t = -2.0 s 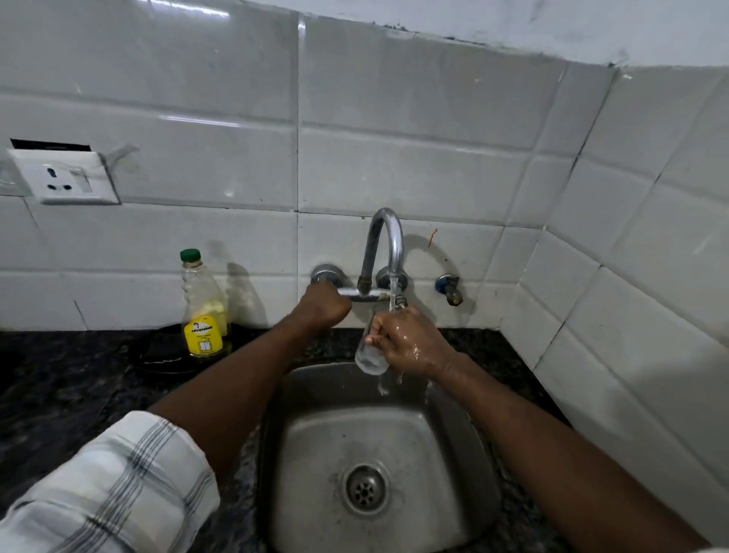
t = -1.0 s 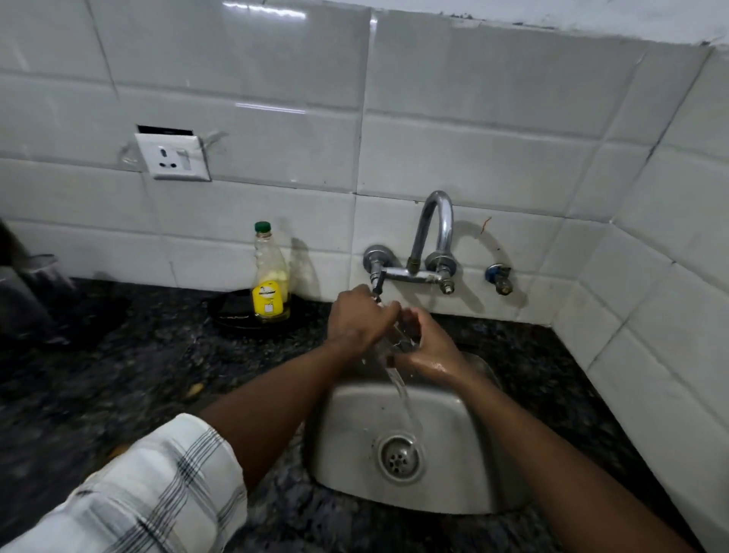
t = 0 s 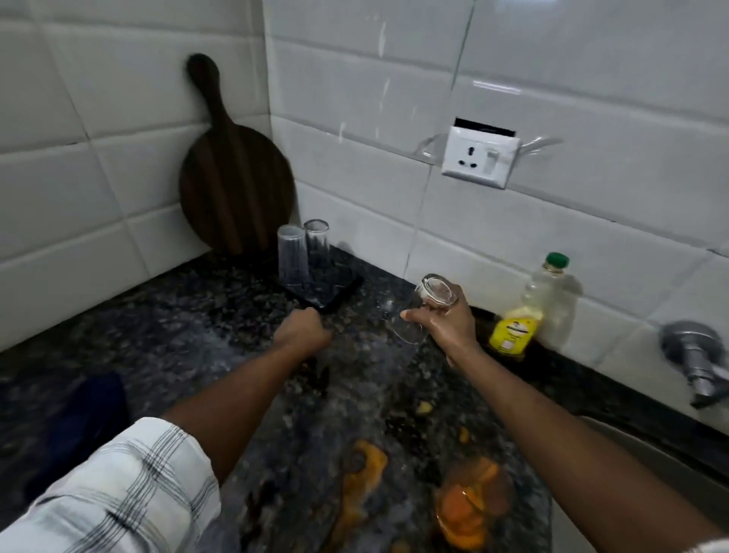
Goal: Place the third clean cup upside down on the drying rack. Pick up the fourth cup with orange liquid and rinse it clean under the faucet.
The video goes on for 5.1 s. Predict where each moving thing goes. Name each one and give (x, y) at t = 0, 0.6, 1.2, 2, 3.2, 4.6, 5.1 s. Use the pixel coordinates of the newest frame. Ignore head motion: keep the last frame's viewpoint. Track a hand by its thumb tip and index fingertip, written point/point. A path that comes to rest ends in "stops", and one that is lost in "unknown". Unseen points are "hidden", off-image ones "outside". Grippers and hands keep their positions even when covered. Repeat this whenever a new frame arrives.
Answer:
clear drinking glass: (423, 307) (305, 253) (306, 258) (329, 279) hidden hidden hidden
clear drinking glass: (470, 505) (470, 505) (470, 505) (470, 505) outside outside outside
metal faucet handle: (706, 388) (706, 388) (706, 388) (706, 388) (719, 378) outside outside
left hand: (331, 333)/(316, 337) (297, 336)/(276, 317) (282, 318)/(279, 309) (476, 435)/(440, 461) outside/(703, 386) outside outside
right hand: (401, 315)/(428, 294) (297, 274)/(318, 248) (298, 279)/(319, 254) (457, 390)/(446, 408) outside outside outside

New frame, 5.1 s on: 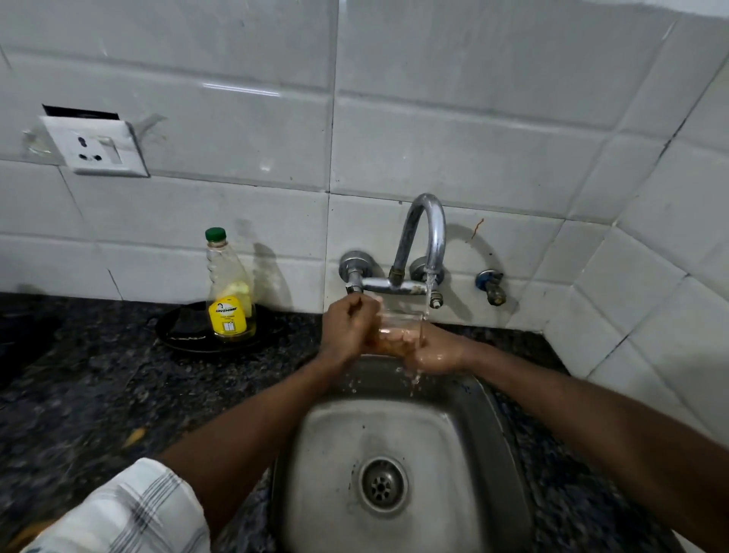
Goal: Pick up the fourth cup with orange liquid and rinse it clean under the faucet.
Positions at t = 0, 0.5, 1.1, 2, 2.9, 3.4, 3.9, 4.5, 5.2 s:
clear drinking glass: (392, 335) (392, 334) (393, 326) (394, 321) (391, 330) (396, 321) (392, 329) (398, 320) (398, 319)
left hand: (375, 299)/(377, 312) (375, 307)/(377, 324) (372, 298)/(378, 313) (373, 289)/(379, 303) (375, 310)/(382, 328) (371, 292)/(376, 305) (374, 304)/(381, 321) (371, 293)/(377, 303) (373, 293)/(379, 306)
right hand: (407, 370)/(368, 343) (406, 363)/(370, 341) (410, 352)/(373, 335) (413, 360)/(373, 338) (407, 351)/(376, 346) (409, 354)/(383, 338) (406, 347)/(380, 342) (413, 354)/(385, 330) (415, 346)/(380, 340)

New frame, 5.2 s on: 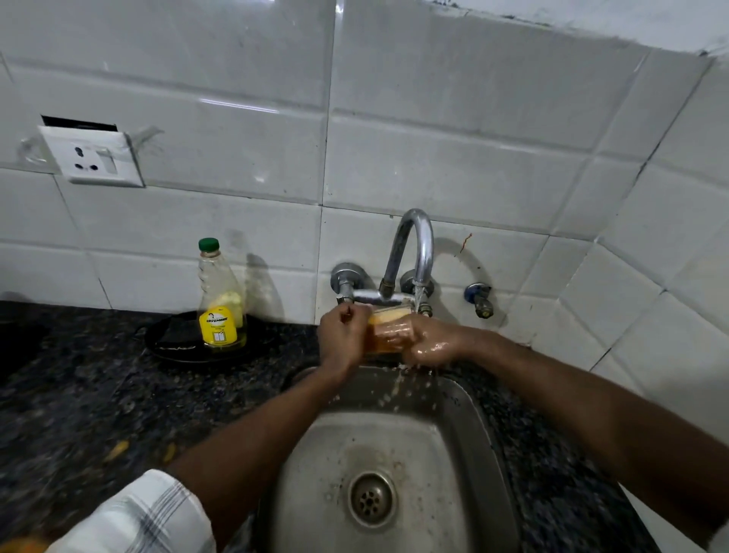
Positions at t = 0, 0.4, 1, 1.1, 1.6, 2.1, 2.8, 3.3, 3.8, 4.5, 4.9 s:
clear drinking glass: (387, 331) (382, 341) (384, 334) (382, 340) (381, 338) (382, 341) (385, 338) (384, 348) (386, 335) (384, 344) (385, 332)
left hand: (363, 305)/(369, 317) (365, 316)/(374, 333) (360, 309)/(369, 323) (360, 323)/(368, 334) (366, 314)/(369, 322) (362, 317)/(374, 331) (363, 314)/(371, 331) (367, 326)/(380, 348) (367, 308)/(372, 326) (370, 321)/(383, 347) (364, 308)/(367, 325)
right hand: (403, 357)/(369, 351) (402, 363)/(370, 360) (404, 356)/(372, 357) (400, 357)/(367, 355) (394, 291)/(384, 324) (392, 302)/(389, 333) (393, 296)/(387, 328) (395, 309)/(392, 334) (402, 299)/(393, 325) (396, 301)/(390, 324) (402, 300)/(391, 319)

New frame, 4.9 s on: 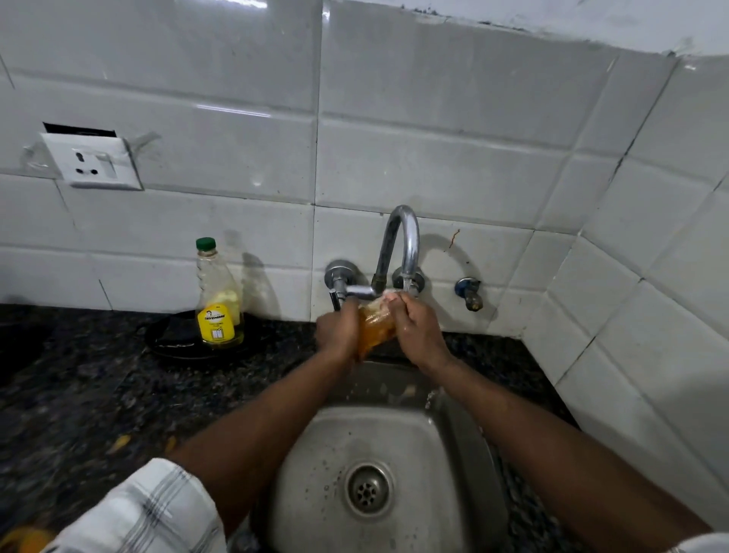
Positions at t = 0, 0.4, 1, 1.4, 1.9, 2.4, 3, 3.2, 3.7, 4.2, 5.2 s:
clear drinking glass: (376, 324) (378, 315) (376, 323) (381, 320) (375, 317) (380, 323) (387, 322) (390, 323) (394, 324) (395, 320) (383, 321)
left hand: (355, 301)/(359, 318) (348, 291)/(348, 303) (350, 294)/(352, 318) (359, 294)/(355, 310) (351, 283)/(351, 298) (351, 290)/(340, 311) (379, 287)/(376, 312) (390, 295)/(385, 305) (390, 281)/(388, 301) (392, 274)/(392, 301) (359, 286)/(361, 293)
right hand: (391, 293)/(381, 310) (394, 295)/(379, 310) (393, 308)/(379, 320) (394, 304)/(379, 317) (385, 301)/(370, 308) (380, 360)/(395, 299) (385, 341)/(385, 301) (383, 354)/(381, 315) (385, 343)/(390, 303) (379, 345)/(388, 314) (379, 307)/(379, 299)

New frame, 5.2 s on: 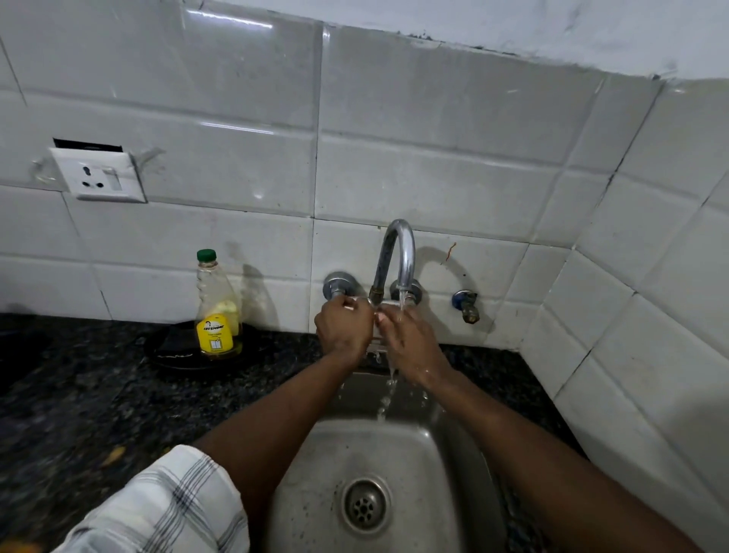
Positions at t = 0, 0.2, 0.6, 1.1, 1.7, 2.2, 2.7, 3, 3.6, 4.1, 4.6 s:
clear drinking glass: (379, 332) (383, 331) (390, 334) (390, 339) (393, 339) (401, 348) (388, 349) (392, 343) (402, 361) (375, 346) (392, 349)
left hand: (356, 297)/(358, 304) (359, 300)/(351, 300) (380, 297)/(377, 323) (389, 307)/(385, 313) (390, 303)/(385, 317) (412, 303)/(399, 317) (355, 334)/(363, 344) (360, 346)/(370, 360) (412, 316)/(398, 310) (356, 311)/(355, 328) (350, 353)/(357, 373)
right hand: (376, 318)/(376, 310) (389, 352)/(380, 303) (397, 352)/(393, 313) (383, 367)/(385, 324) (378, 362)/(386, 323) (379, 377)/(401, 310) (359, 360)/(392, 309) (363, 345)/(400, 301) (403, 347)/(389, 358) (386, 333)/(378, 341) (386, 342)/(386, 342)

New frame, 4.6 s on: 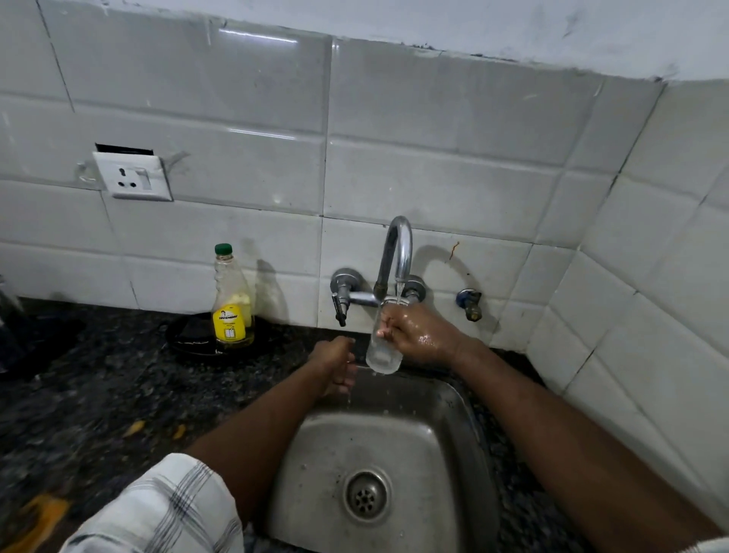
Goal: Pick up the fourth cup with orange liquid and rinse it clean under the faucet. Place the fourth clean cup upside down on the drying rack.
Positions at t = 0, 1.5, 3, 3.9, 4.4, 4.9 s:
clear drinking glass: (388, 337) (384, 334) (314, 351) (61, 312) (27, 302) (21, 306)
left hand: (351, 342)/(357, 362) (370, 308)/(361, 309) (262, 328)/(262, 338) outside outside outside
right hand: (383, 331)/(383, 331) (383, 329)/(383, 325) (293, 365)/(312, 326) (33, 331)/(69, 295) (5, 322)/(31, 287) (9, 328)/(22, 292)

